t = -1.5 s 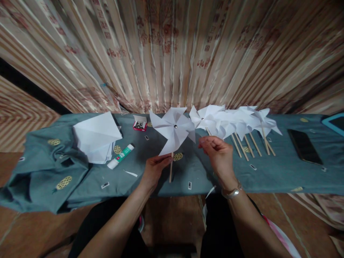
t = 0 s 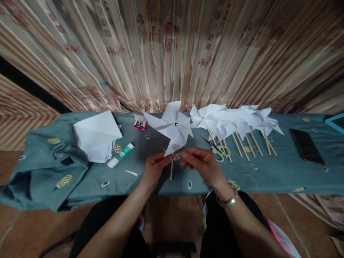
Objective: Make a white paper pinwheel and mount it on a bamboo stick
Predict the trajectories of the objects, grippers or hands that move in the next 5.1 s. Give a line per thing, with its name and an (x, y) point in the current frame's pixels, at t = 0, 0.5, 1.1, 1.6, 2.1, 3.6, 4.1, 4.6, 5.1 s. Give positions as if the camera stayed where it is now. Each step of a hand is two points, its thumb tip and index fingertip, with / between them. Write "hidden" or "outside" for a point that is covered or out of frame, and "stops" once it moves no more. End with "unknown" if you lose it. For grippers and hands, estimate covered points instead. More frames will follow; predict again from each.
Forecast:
white paper pinwheel on bamboo stick: (175, 129) (177, 130) (176, 129) (177, 130) (177, 125) (192, 125) stops
black smartphone: (307, 146) (307, 146) (307, 146) (307, 146) (307, 146) (308, 144) (282, 143) (237, 140) (122, 176)
left hand: (175, 156)/(175, 155) (177, 158)/(175, 156) (176, 157)/(174, 155) (177, 157)/(177, 154) (181, 154)/(179, 151) (184, 157)/(182, 152) (182, 156)/(181, 153) (190, 161)/(192, 147) (146, 144)/(162, 144)
right hand: (181, 153)/(180, 157) (202, 137)/(203, 132) (194, 143)/(193, 144) (177, 151)/(178, 157) (174, 163)/(177, 165) (289, 145)/(318, 144) unknown

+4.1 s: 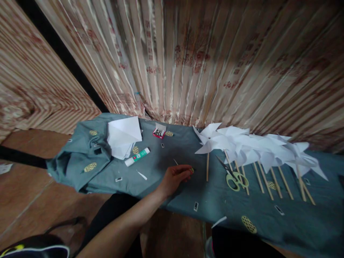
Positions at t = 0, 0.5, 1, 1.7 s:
black smartphone: (318, 187) (255, 170) (153, 174) (166, 174)
left hand: (194, 171)/(193, 168) (201, 179)/(205, 165) (163, 152)/(176, 155) (165, 152)/(180, 153)

